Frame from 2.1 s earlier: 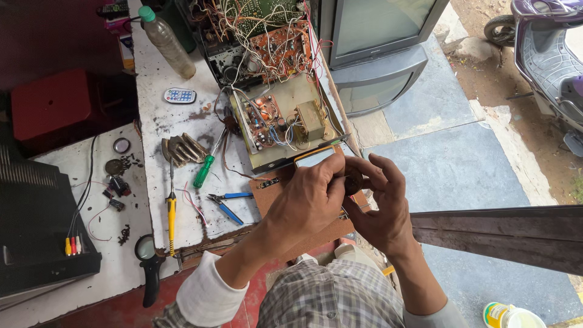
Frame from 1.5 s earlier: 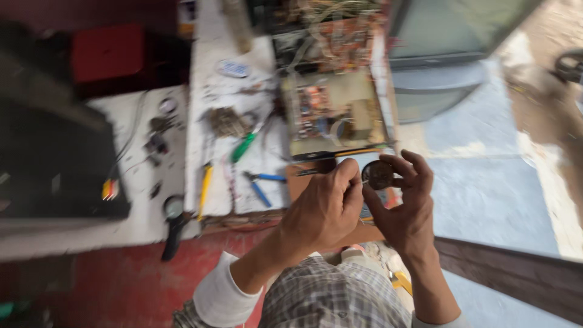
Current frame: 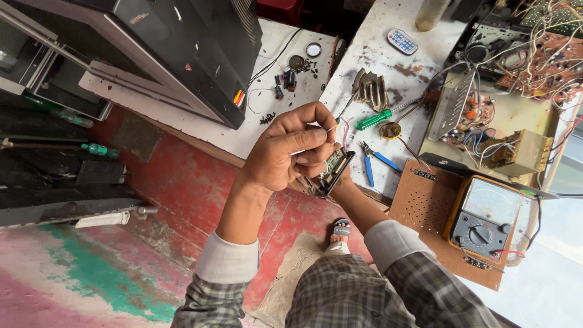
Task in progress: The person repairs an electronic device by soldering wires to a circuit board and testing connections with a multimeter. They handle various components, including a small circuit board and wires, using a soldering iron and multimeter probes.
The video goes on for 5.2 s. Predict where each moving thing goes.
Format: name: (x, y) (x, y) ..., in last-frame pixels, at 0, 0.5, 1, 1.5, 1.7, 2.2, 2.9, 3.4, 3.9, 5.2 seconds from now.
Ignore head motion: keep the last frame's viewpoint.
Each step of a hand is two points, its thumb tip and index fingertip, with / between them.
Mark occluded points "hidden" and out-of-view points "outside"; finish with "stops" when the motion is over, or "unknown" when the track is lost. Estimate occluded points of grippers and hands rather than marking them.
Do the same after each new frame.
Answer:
yellow soldering iron: (344, 111) (414, 168) (566, 205) outside outside outside hidden hidden outside outside
small black circuit module with wires: (332, 173) (372, 158) (480, 237) outside outside outside outside outside outside outside
left hand: (323, 131)/(326, 135) (353, 108)/(358, 115) (529, 166)/(519, 173) outside outside outside outside outside outside outside
right hand: (300, 163)/(302, 147) (403, 185)/(416, 187) (493, 229)/(511, 215) (553, 259)/outside outside outside outside outside outside outside

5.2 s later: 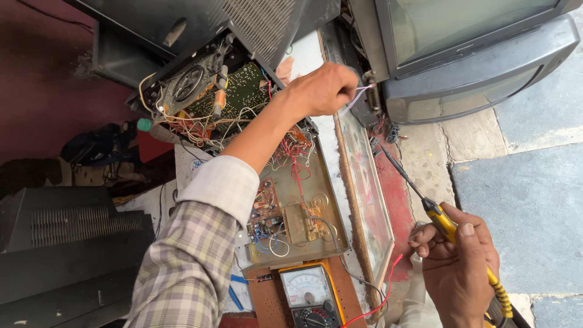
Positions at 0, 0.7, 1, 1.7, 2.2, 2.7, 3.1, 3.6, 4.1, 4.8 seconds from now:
yellow soldering iron: (437, 215) (413, 212) (416, 211) (417, 211) (415, 213) (402, 196) (364, 186) (358, 183) stops
small black circuit module with wires: (373, 93) (353, 134) (353, 135) (355, 133) (354, 133) (353, 133) stops
left hand: (343, 96)/(347, 96) (307, 136)/(316, 137) (308, 134)/(315, 135) (305, 139)/(313, 137) (309, 136)/(315, 134) (307, 135)/(312, 137) stops
right hand: (468, 228)/(446, 209) (439, 222)/(418, 208) (445, 222)/(423, 208) (446, 222)/(424, 208) (443, 223)/(421, 209) (413, 203)/(402, 190) (364, 193)/(360, 180) (356, 188)/(352, 175) stops

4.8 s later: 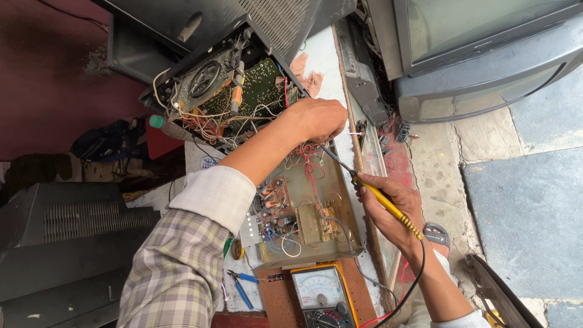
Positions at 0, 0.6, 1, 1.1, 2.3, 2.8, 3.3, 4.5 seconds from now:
yellow soldering iron: (366, 186) (377, 193) (385, 195) (386, 195) (413, 198) (415, 200) stops
small black circuit module with wires: (361, 133) (361, 134) (360, 135) (361, 135) (364, 136) (363, 137) (368, 143) (366, 137)
left hand: (314, 137)/(324, 139) (311, 137)/(321, 138) (312, 136)/(322, 138) (312, 136)/(320, 139) (339, 116)/(339, 120) (341, 127)/(358, 124) (325, 134)/(330, 139) (318, 138)/(326, 139)
right hand: (365, 190)/(360, 177) (381, 200)/(378, 187) (389, 202)/(386, 189) (391, 202)/(388, 189) (419, 207)/(417, 193) (422, 207)/(419, 193) stops

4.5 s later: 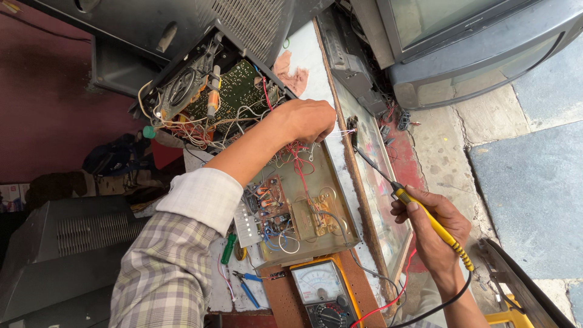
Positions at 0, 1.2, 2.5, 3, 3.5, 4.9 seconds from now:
yellow soldering iron: (404, 197) (366, 190) (358, 181) stops
right hand: (413, 204)/(409, 190) (365, 196)/(357, 181) (358, 187)/(350, 174) (358, 186)/(351, 173) (361, 182)/(356, 170) (363, 185)/(359, 174)

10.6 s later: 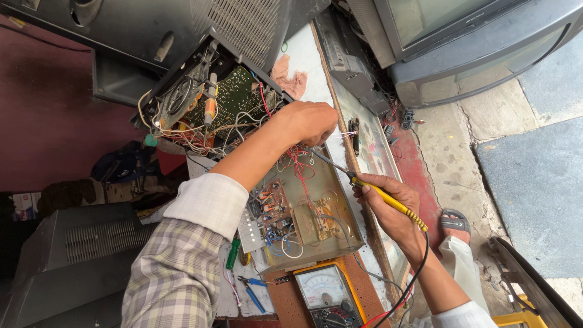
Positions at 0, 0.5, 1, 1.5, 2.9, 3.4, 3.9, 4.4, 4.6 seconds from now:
yellow soldering iron: (363, 183) (365, 187) (379, 198) (412, 253) (187, 306) (190, 287) stops
small black circuit module with wires: (354, 135) (354, 134) (355, 136) (348, 155) (387, 213) (370, 138) (361, 146) (340, 167) (348, 165)
left hand: (305, 139)/(315, 141) (307, 137)/(315, 139) (303, 139)/(320, 140) (293, 148)/(305, 142) (225, 299)/(217, 288) (207, 317)/(193, 313) (224, 304)/(211, 290) (293, 286)/(292, 269) (311, 286)/(313, 270)
right hand: (366, 187)/(360, 177) (367, 189)/(361, 178) (387, 202)/(382, 189) (427, 265)/(431, 243) (390, 204)/(387, 193) (371, 153)/(362, 135) (362, 158)/(363, 130) (342, 173)/(348, 142) (348, 172)/(351, 145)

